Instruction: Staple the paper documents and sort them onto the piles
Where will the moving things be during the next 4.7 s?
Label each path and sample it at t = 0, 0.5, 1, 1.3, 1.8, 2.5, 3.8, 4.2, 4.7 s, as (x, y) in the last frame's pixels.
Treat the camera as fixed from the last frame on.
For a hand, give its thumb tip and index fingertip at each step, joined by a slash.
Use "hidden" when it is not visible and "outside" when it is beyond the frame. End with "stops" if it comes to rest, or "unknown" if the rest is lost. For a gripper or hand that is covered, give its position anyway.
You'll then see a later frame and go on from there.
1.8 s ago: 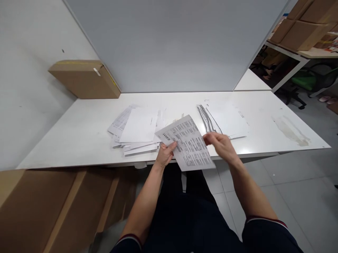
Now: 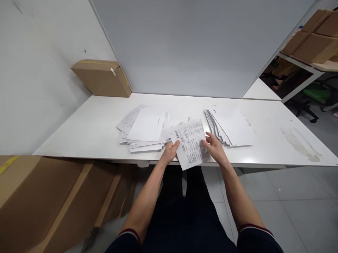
printed paper document: (190, 144) (195, 137) (194, 133) (194, 132) (202, 143) (202, 142) (206, 150) (205, 151) (174, 125)
left hand: (180, 140)/(184, 140) (181, 140)/(183, 135) (180, 138)/(183, 132) (181, 136)/(183, 131) (186, 140)/(192, 141) (183, 140)/(185, 139) (179, 140)/(187, 133) (180, 139)/(187, 133) unknown
right hand: (202, 140)/(204, 134) (203, 138)/(201, 134) (203, 138)/(200, 133) (206, 137)/(203, 136) (209, 147)/(206, 135) (213, 151)/(211, 146) (207, 161)/(207, 161) (207, 162)/(206, 162) (179, 135)/(179, 138)

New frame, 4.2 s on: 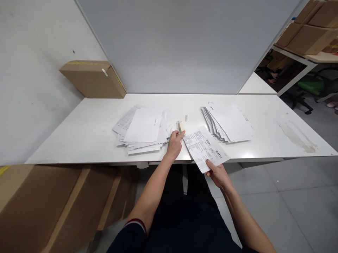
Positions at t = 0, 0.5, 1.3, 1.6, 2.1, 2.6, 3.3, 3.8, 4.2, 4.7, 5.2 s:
printed paper document: (204, 149) (171, 124) (149, 126) stops
printed form sheet: hidden hidden (235, 123) (233, 121) (212, 128) (192, 145) (190, 145) (190, 144) (190, 145) (172, 136) hidden
printed paper document: hidden hidden hidden hidden hidden (236, 117) (221, 121) (226, 117) (221, 121) (197, 143) (190, 144)
right hand: (206, 160)/(205, 160) (177, 134)/(177, 138) (220, 126)/(222, 125) (222, 124)/(221, 126) (227, 136)/(224, 140) (224, 121)/(228, 118) (228, 121)/(226, 123) (222, 126)/(223, 132) (231, 118)/(231, 121) (214, 133)/(215, 139) (202, 139)/(203, 136)

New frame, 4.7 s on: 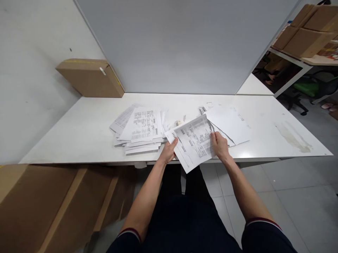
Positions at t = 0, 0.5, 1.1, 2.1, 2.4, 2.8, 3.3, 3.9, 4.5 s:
printed paper document: (195, 143) (188, 144) (188, 139) (197, 131) (195, 136) (195, 145) (198, 149) (201, 154) (200, 152)
left hand: (179, 138)/(181, 135) (179, 140)/(181, 135) (180, 143)/(177, 133) (177, 131)/(181, 126) (180, 132)/(182, 131) (180, 140)/(179, 148) (183, 142)/(184, 145) (178, 137)/(181, 130) (175, 141)/(182, 131)
right hand: (212, 133)/(212, 139) (200, 139)/(201, 136) (203, 137)/(203, 139) (204, 132)/(203, 129) (202, 134)/(201, 133) (205, 142)/(200, 144) (206, 148)/(203, 148) stops

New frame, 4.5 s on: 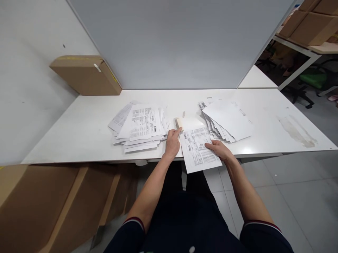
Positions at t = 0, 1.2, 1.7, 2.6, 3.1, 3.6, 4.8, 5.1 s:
printed paper document: (199, 149) (140, 125) (134, 123) stops
printed form sheet: hidden (230, 121) (230, 121) (189, 148) (186, 145) (186, 146) (187, 145) (180, 148)
paper document with small printed table: hidden hidden hidden (232, 122) (228, 119) (219, 119) (232, 106) (207, 137)
right hand: (204, 145)/(205, 146) (162, 120)/(166, 125) (209, 115)/(212, 114) (209, 126)/(208, 131) (220, 121)/(224, 123) (226, 121)/(225, 122) (242, 111)/(239, 113) (225, 126)/(224, 129)

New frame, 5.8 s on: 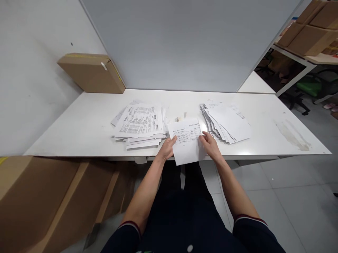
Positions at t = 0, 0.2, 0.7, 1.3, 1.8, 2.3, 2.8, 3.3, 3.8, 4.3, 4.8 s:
paper document with small printed table: (187, 141) (189, 132) (190, 129) (195, 130) (189, 135) (198, 144) (197, 151) (199, 155) (202, 153) (200, 147) (200, 148)
left hand: (178, 136)/(183, 134) (178, 131)/(181, 127) (177, 131)/(179, 125) (177, 130)/(173, 125) (180, 139)/(181, 135) (179, 132)/(177, 132) (181, 135)/(180, 135) (179, 134)/(178, 131) (176, 134)/(177, 128) (178, 135)/(182, 127) (179, 135)/(184, 129)
right hand: (200, 136)/(200, 133) (202, 132)/(200, 130) (200, 132)/(197, 127) (209, 126)/(204, 126) (207, 132)/(201, 134) (206, 140)/(205, 140) (204, 148)/(203, 150) (207, 151)/(204, 152) (209, 149)/(207, 151) (206, 143)/(206, 146) (206, 143)/(208, 147)

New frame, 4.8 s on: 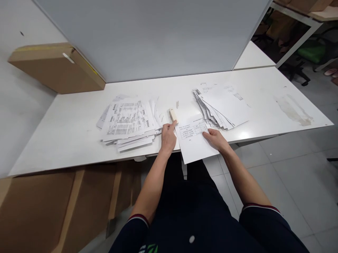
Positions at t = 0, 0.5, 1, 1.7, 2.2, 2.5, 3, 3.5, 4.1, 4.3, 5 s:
paper document with small printed table: (196, 141) hidden hidden (124, 119) stops
printed form sheet: (229, 106) (229, 106) (229, 106) (225, 105) (216, 107) (199, 111) (182, 133) (182, 132) (182, 132) (172, 136) hidden
printed form sheet: hidden hidden hidden hidden hidden hidden (221, 102) (213, 107) (230, 95) (199, 126) (183, 131)

